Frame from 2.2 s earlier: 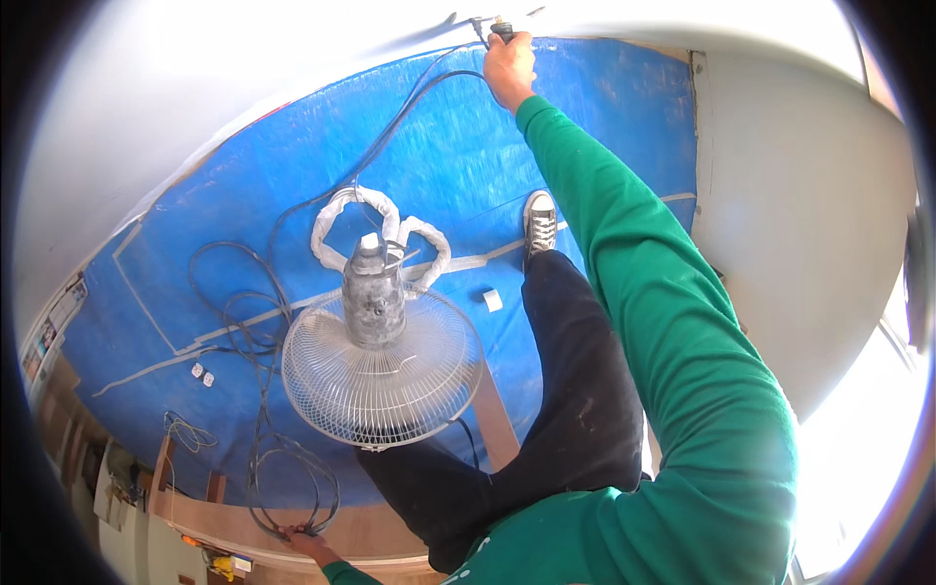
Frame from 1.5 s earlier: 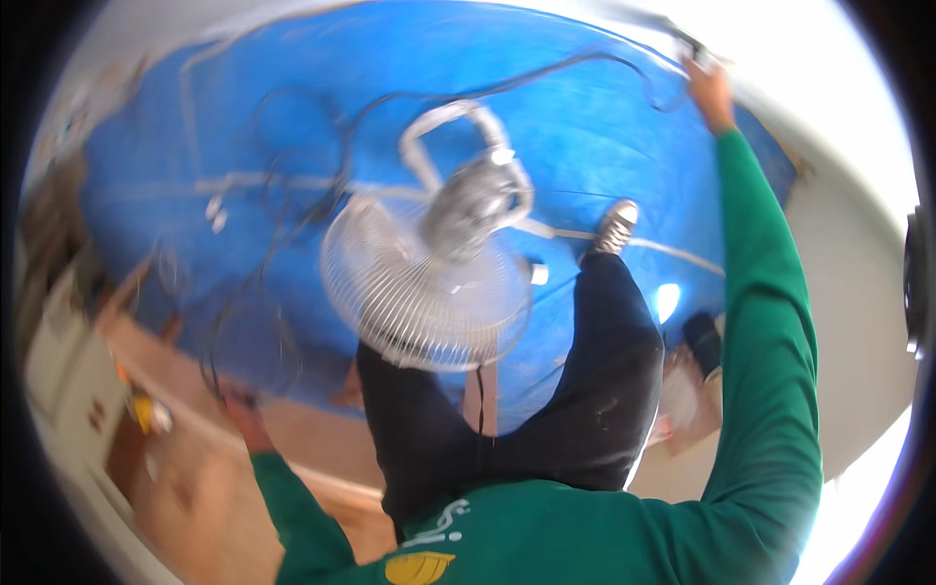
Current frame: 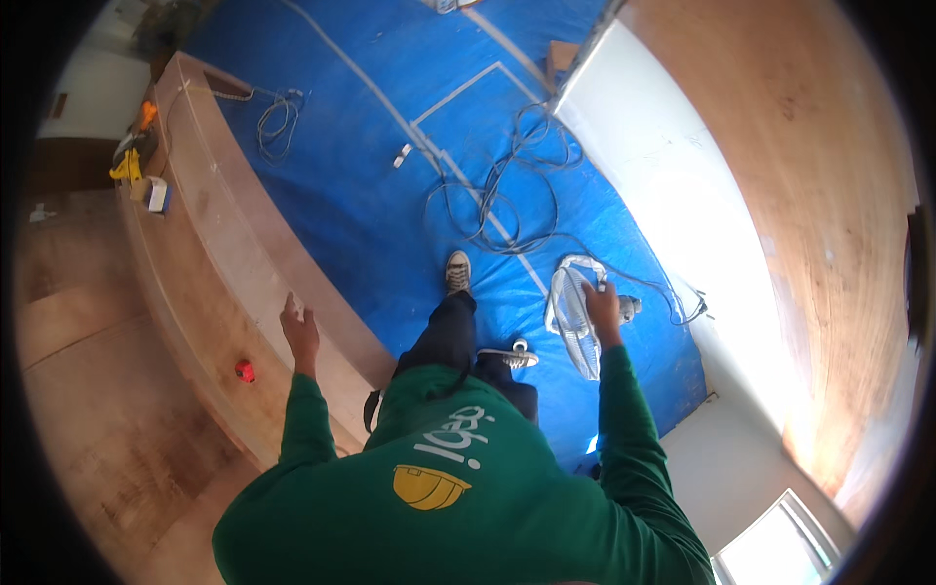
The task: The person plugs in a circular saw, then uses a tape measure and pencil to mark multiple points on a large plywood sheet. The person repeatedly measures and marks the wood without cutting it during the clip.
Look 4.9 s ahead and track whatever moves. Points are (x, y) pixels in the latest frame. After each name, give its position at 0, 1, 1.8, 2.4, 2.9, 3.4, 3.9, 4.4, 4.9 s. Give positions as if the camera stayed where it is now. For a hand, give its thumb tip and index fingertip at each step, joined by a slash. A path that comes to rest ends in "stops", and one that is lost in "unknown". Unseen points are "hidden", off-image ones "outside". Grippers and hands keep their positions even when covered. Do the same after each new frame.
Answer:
yellow twisted cord with plug: (275, 123) (275, 123) (275, 123) (275, 123) (275, 123) (275, 123) (275, 123) (277, 99) (243, 86)
left hand: (308, 307)/(290, 291) (268, 258)/(242, 259) (271, 253)/(244, 260) (285, 254)/(261, 250) (282, 241)/(263, 247) (237, 227)/(243, 251) (230, 230)/(242, 259) (224, 206)/(231, 234) (288, 77)/(290, 85)
right hand: (582, 286)/(603, 279) (450, 175)/(459, 166) (421, 201)/(421, 199) (441, 157)/(435, 152) (355, 78)/(363, 82) (357, 53)/(362, 50) (258, 85)/(248, 81) (258, 95)/(274, 95) (128, 57)/(130, 63)

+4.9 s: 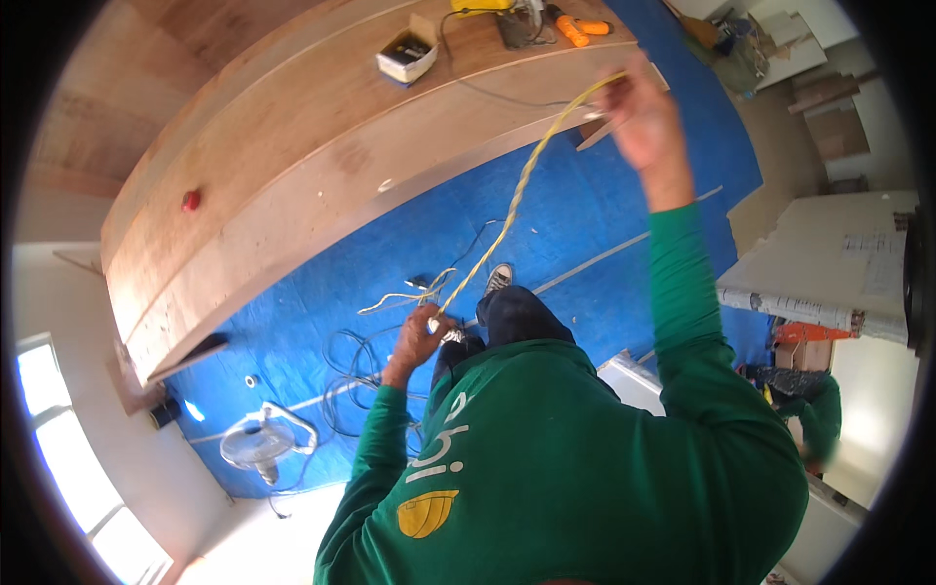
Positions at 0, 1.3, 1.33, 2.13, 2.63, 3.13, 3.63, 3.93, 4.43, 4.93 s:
yellow twisted cord with plug: (509, 216) (534, 289) (532, 285) (537, 238) (506, 255) (498, 262) (529, 241) (533, 245) (531, 243) (548, 241)
left hand: (451, 323)/(442, 319) (453, 353)/(444, 350) (454, 352)/(446, 348) (392, 299)/(419, 283) (488, 293)/(486, 279) (445, 315)/(476, 302) (477, 296)/(486, 291) (446, 306)/(442, 309) (420, 281)/(409, 278) (399, 285)/(396, 301)
right hand: (639, 61)/(618, 66) (535, 303)/(541, 305) (542, 296)/(548, 298) (610, 259)/(608, 262) (550, 235)/(556, 232) (504, 311)/(510, 315) (470, 271)/(473, 283) (450, 274)/(450, 280) (452, 275)/(452, 275) (444, 281)/(452, 283)

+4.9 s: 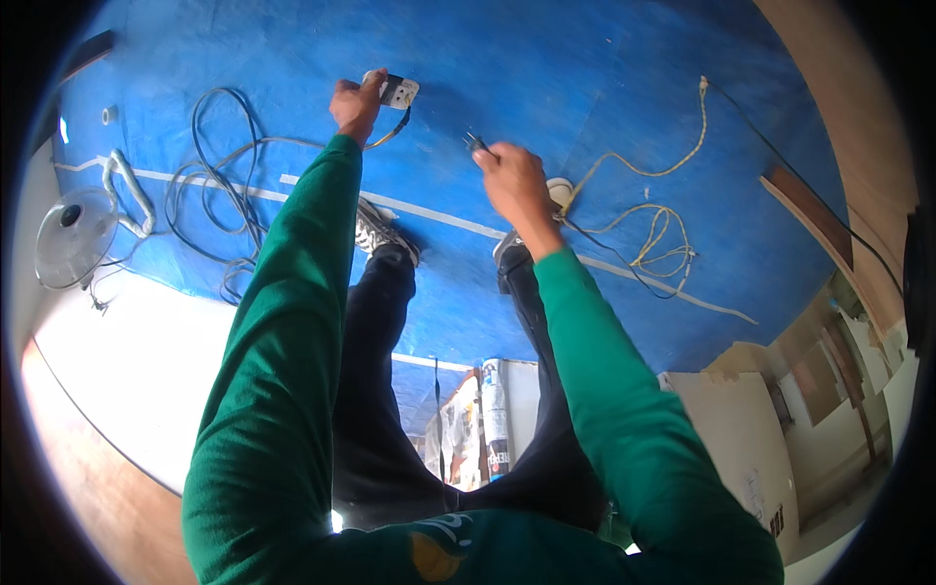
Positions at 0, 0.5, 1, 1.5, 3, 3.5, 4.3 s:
white extension socket box: (395, 91) (405, 89) (411, 88) (414, 87) (415, 88) (416, 86) (397, 84)
yellow twisted cord with plug: (654, 234) (663, 176) (702, 154) (707, 149) (648, 232) (655, 228) (658, 228)
left hand: (389, 71)/(362, 91) (384, 72)/(377, 97) (389, 73)/(369, 102) (393, 76)/(371, 99) (395, 71)/(378, 90) (397, 67)/(375, 77) (377, 71)/(355, 72)
right hand: (477, 151)/(488, 162) (416, 88)/(431, 91) (414, 93)/(429, 89) (415, 98)/(427, 97) (427, 86)/(433, 77) (425, 86)/(422, 85) (415, 111)/(414, 110)

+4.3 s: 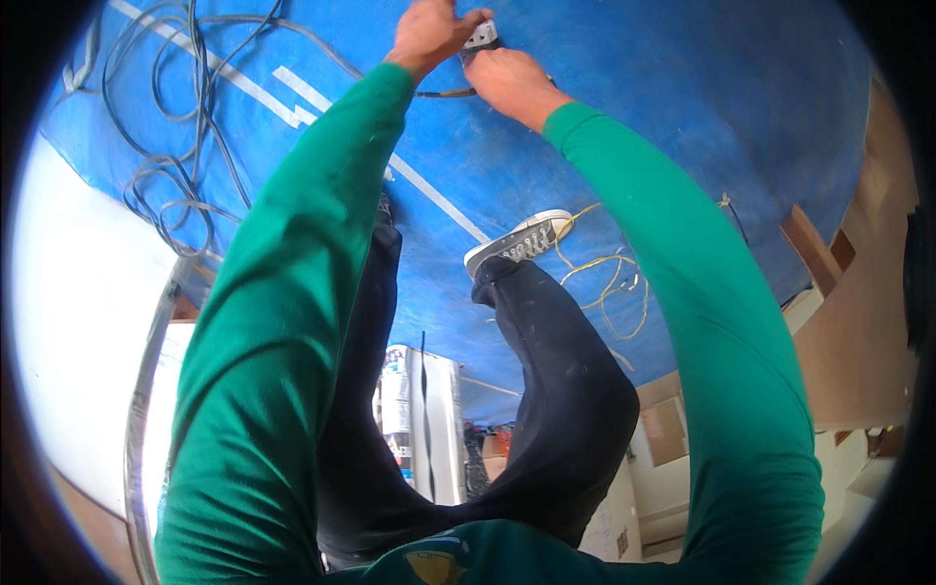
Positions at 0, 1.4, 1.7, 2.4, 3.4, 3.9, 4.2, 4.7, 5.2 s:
white extension socket box: (480, 38) (480, 60) (480, 60) (480, 60) (480, 60) hidden hidden hidden hidden
yellow twisted cord with plug: (607, 278) (600, 243) (600, 243) (600, 243) (600, 243) (600, 243) (600, 243) hidden hidden
left hand: (478, 13)/outside (396, 394)/(389, 364) (626, 342)/(631, 324) (745, 440)/(757, 423) (751, 388)/(776, 373) (776, 394)/(777, 395) (797, 386)/(796, 396) (821, 346)/(811, 348) (814, 340)/(804, 355)
right hand: (487, 79)/(483, 76) (483, 475)/(473, 469) (496, 484)/(491, 476) (565, 462)/(561, 454) (778, 476)/(781, 469) (824, 423)/(825, 416) (851, 407)/(853, 401) (860, 397)/(863, 392) (883, 371)/(885, 364)

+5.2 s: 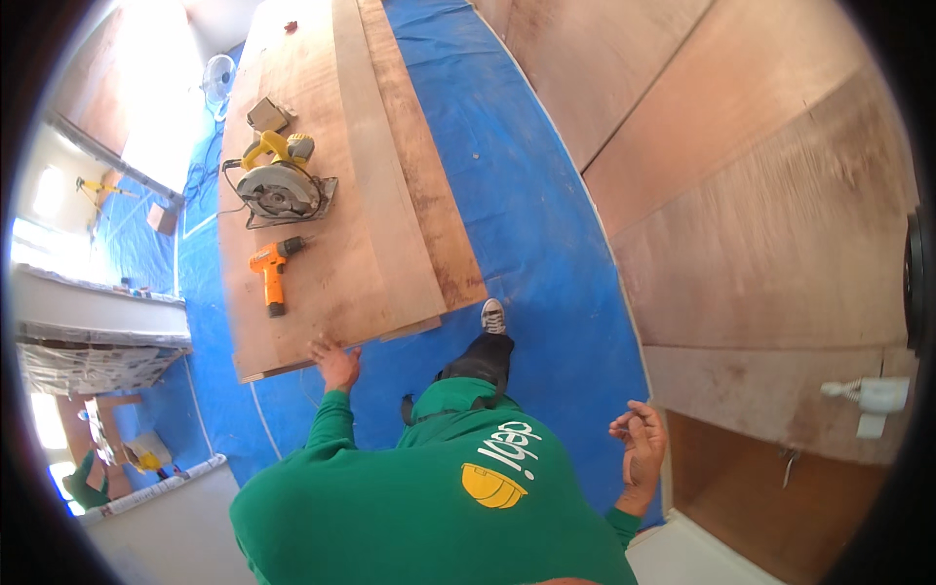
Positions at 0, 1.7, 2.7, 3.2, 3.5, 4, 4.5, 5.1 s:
yellow circular saw: (281, 181) (281, 181) (286, 180) (286, 114) (279, 40) (291, 26) (306, 27) (308, 23)
left hand: (357, 349)/(319, 335) outside (278, 177)/(249, 196) (273, 118)/(242, 139) (263, 39)/(236, 54) (281, 22)/(261, 32) (304, 22)/(294, 21) (322, 19)/(307, 13)
right hand: (634, 419)/(630, 404) outside (401, 1)/outside outside outside outside outside outside

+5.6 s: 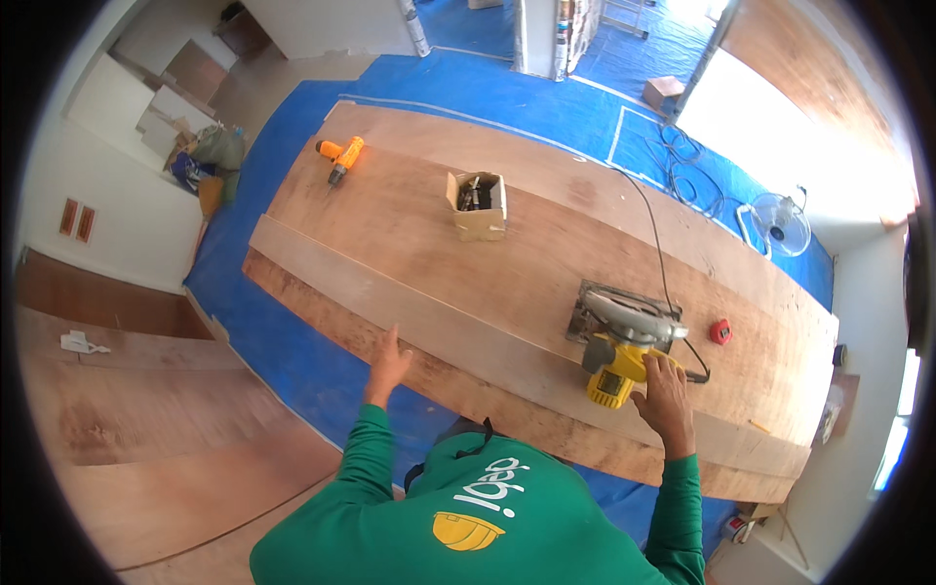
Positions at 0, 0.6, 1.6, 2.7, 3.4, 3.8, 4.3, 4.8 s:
red tape measure: (720, 332) (720, 332) (720, 332) (720, 332) (720, 332) (720, 332) (712, 327) (735, 435)
yellow pencil: (759, 427) (759, 427) (759, 427) (754, 412) (723, 419) (724, 412) (718, 328) (743, 435)
left hand: (408, 352)/(395, 324) (384, 327)/(369, 292) (465, 373)/(506, 327) (663, 421)/(688, 399) (688, 413)/(707, 394) (622, 387)/(630, 354) (660, 441)/(679, 421) (728, 456)/(745, 417)
right hand: (640, 392)/(647, 355) (636, 383)/(636, 373) (663, 431)/(699, 410) (744, 406)/(755, 406) (723, 423)/(725, 419) (728, 418)/(726, 412) (697, 340)/(718, 322) (719, 441)/(731, 430)

